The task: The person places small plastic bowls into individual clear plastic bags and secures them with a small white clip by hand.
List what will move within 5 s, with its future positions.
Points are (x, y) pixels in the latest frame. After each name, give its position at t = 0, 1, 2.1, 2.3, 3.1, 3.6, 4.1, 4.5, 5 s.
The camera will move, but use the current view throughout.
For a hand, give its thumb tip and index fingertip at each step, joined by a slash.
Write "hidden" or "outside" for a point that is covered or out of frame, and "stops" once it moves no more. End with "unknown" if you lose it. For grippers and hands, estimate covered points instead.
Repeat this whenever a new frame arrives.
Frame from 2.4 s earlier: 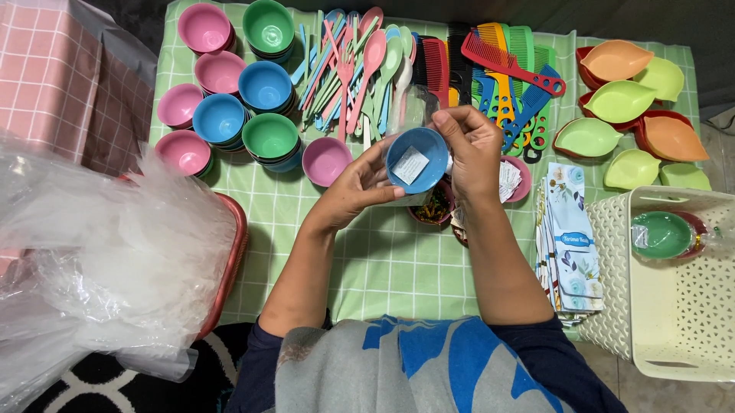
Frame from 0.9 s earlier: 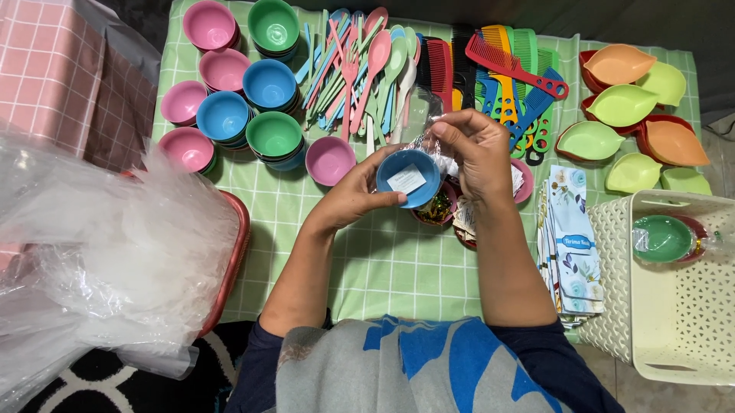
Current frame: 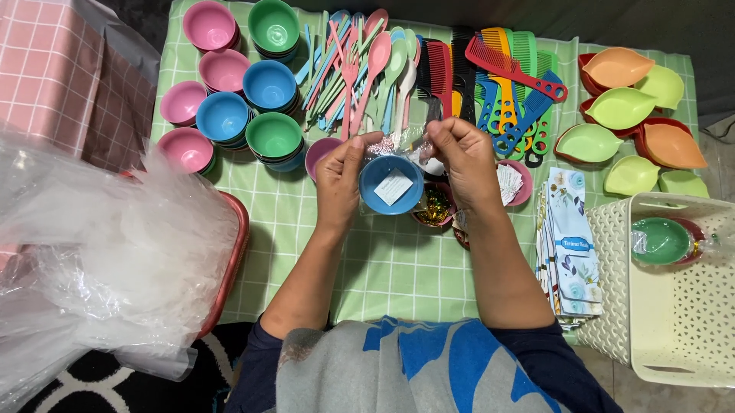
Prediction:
blue bowl in clear plastic bag: (392, 184) (402, 200) (408, 218) (408, 214) (408, 231) (408, 238) (413, 214) (410, 204) (403, 187)
left hand: (357, 137)/(377, 129) (391, 156)/(412, 156) (411, 187)/(419, 180) (418, 179)/(423, 177) (415, 197)/(422, 197) (416, 202)/(419, 208) (413, 192)/(412, 180) (405, 184)/(405, 183) (376, 159)/(377, 159)
right hand: (428, 127)/(427, 132) (449, 120)/(450, 99) (428, 164)/(418, 180) (427, 166)/(416, 180) (424, 190)/(416, 171) (426, 195)/(420, 185) (430, 183)/(421, 180) (419, 177)/(412, 161) (383, 165)/(384, 154)

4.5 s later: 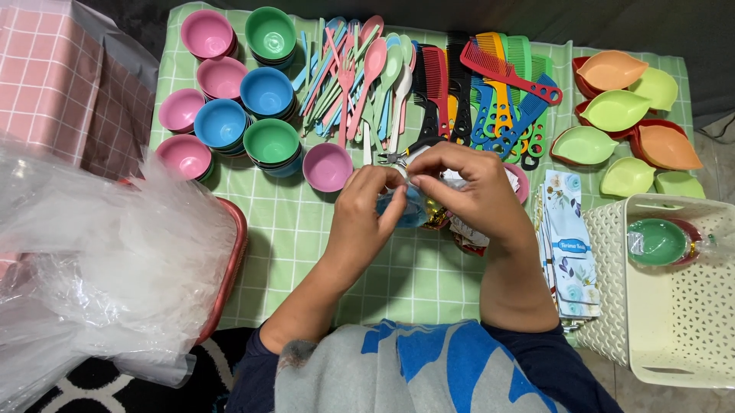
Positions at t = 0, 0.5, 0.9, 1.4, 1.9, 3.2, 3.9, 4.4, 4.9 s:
blue bowl in clear plastic bag: (407, 206) (399, 190) (387, 199) (389, 198) (407, 183) (420, 167) (412, 138) (409, 126) (408, 128)
left hand: (401, 187)/(401, 186) (373, 162)/(373, 163) (366, 151)/(367, 153) (379, 161)/(375, 154) (399, 141)/(397, 143) (408, 141)/(409, 143) (411, 138)/(411, 141) (425, 139)/(425, 139) (431, 150)/(431, 142)
right hand: (415, 180)/(407, 164) (379, 169)/(380, 158) (377, 157)/(375, 151) (389, 150)/(377, 147) (409, 143)/(411, 139) (429, 139)/(428, 132) (422, 140)/(420, 136) (433, 138)/(430, 131) (443, 138)/(436, 133)

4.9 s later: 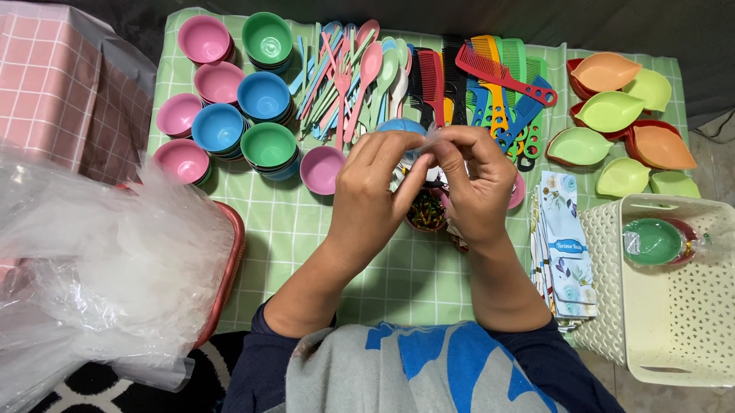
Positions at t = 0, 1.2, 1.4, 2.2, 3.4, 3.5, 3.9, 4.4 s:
blue bowl in clear plastic bag: (402, 132) (401, 134) (393, 168) (405, 191) (349, 142) (327, 134) (277, 130) (290, 130)
left hand: (425, 153)/(424, 145) (420, 150)/(431, 147) (416, 155)/(425, 138) (429, 168)/(443, 164) (307, 98)/(323, 95) (279, 95)/(293, 89) (214, 97)/(224, 87) (229, 97)/(238, 87)
right hand: (437, 141)/(430, 137) (423, 147)/(429, 144) (426, 146)/(430, 145) (429, 146)/(432, 148) (430, 139)/(429, 122) (433, 133)/(431, 122) (431, 133)/(425, 128) (463, 134)/(461, 133)

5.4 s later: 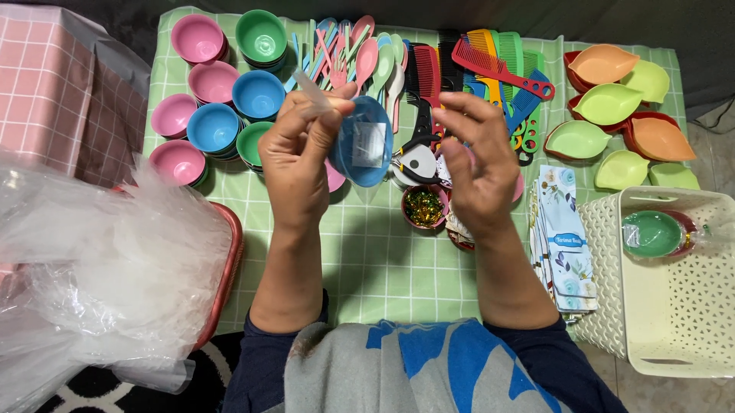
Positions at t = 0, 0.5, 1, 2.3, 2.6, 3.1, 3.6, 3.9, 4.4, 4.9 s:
blue bowl in clear plastic bag: (363, 141) (364, 157) (305, 151) (343, 134) (347, 136) (350, 139) (416, 195) (429, 194) (427, 179) (385, 194)
gold twist tie: hidden hidden hidden hidden hidden (418, 194) (467, 130) (443, 143) (438, 171) (428, 169)
left hand: (335, 110)/(349, 107) (342, 132)/(342, 119) (262, 141)/(263, 152) (302, 143)/(302, 135) (308, 143)/(309, 140) (313, 145)/(312, 141) (416, 179)/(421, 171) (430, 173)/(439, 165) (426, 188)/(430, 190) (406, 180)/(406, 184)
right hand: (446, 145)/(436, 113) (351, 250)/(361, 152) (407, 150)/(407, 126) (416, 205)/(417, 207) (418, 206)/(421, 209) (426, 192)/(424, 196) (467, 130)/(474, 129) (448, 144)/(459, 144) (450, 160)/(442, 181) (441, 171)/(444, 167)

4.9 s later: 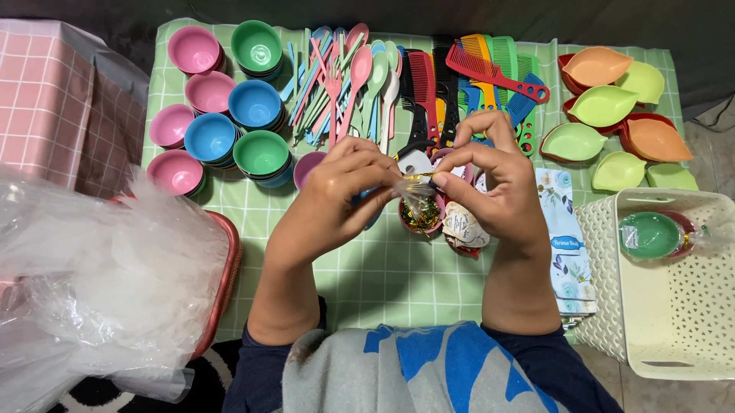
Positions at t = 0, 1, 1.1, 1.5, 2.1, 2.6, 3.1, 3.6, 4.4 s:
blue bowl in clear plastic bag: (379, 201) (416, 196) (416, 198) (412, 206) (410, 194) (410, 188) (420, 188) (437, 208) (427, 201)
gold twist tie: (421, 176) (421, 203) (416, 204) hidden hidden hidden hidden hidden hidden
left hand: (400, 187)/(400, 191) (411, 181)/(415, 179) (412, 186)/(417, 183) (408, 187)/(417, 180) (393, 172)/(418, 160) (395, 162)/(416, 152) (404, 162)/(426, 154) (419, 180)/(444, 173) (417, 171)/(424, 166)
right hand: (434, 177)/(438, 174) (425, 208)/(432, 210) (424, 203)/(430, 206) (423, 185)/(427, 190) (424, 168)/(424, 167) (425, 159)/(425, 161) (439, 153)/(436, 154) (435, 152)/(428, 156) (436, 163)/(438, 161)

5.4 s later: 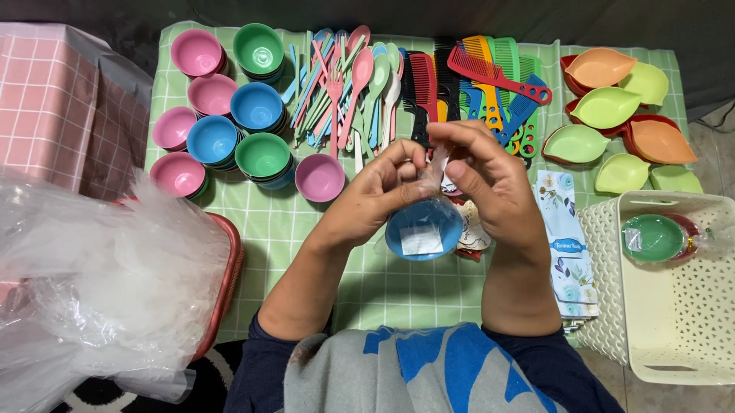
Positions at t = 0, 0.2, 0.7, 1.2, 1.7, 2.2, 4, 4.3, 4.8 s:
blue bowl in clear plastic bag: (424, 226) (421, 230) (422, 206) (415, 207) (418, 198) (419, 201) hidden (652, 238) (641, 230)
left hand: (431, 183)/(424, 163) (432, 184)/(423, 167) (427, 171)/(414, 155) (428, 171)/(425, 150) (440, 183)/(427, 152) (438, 180)/(441, 164) (220, 197)/(200, 170) (224, 197)/(209, 174) (218, 202)/(207, 181)
right hand: (451, 162)/(433, 141) (436, 181)/(437, 174) (432, 156)/(448, 158) (442, 154)/(448, 154) (432, 163)/(438, 144) (438, 152)/(446, 154) unknown

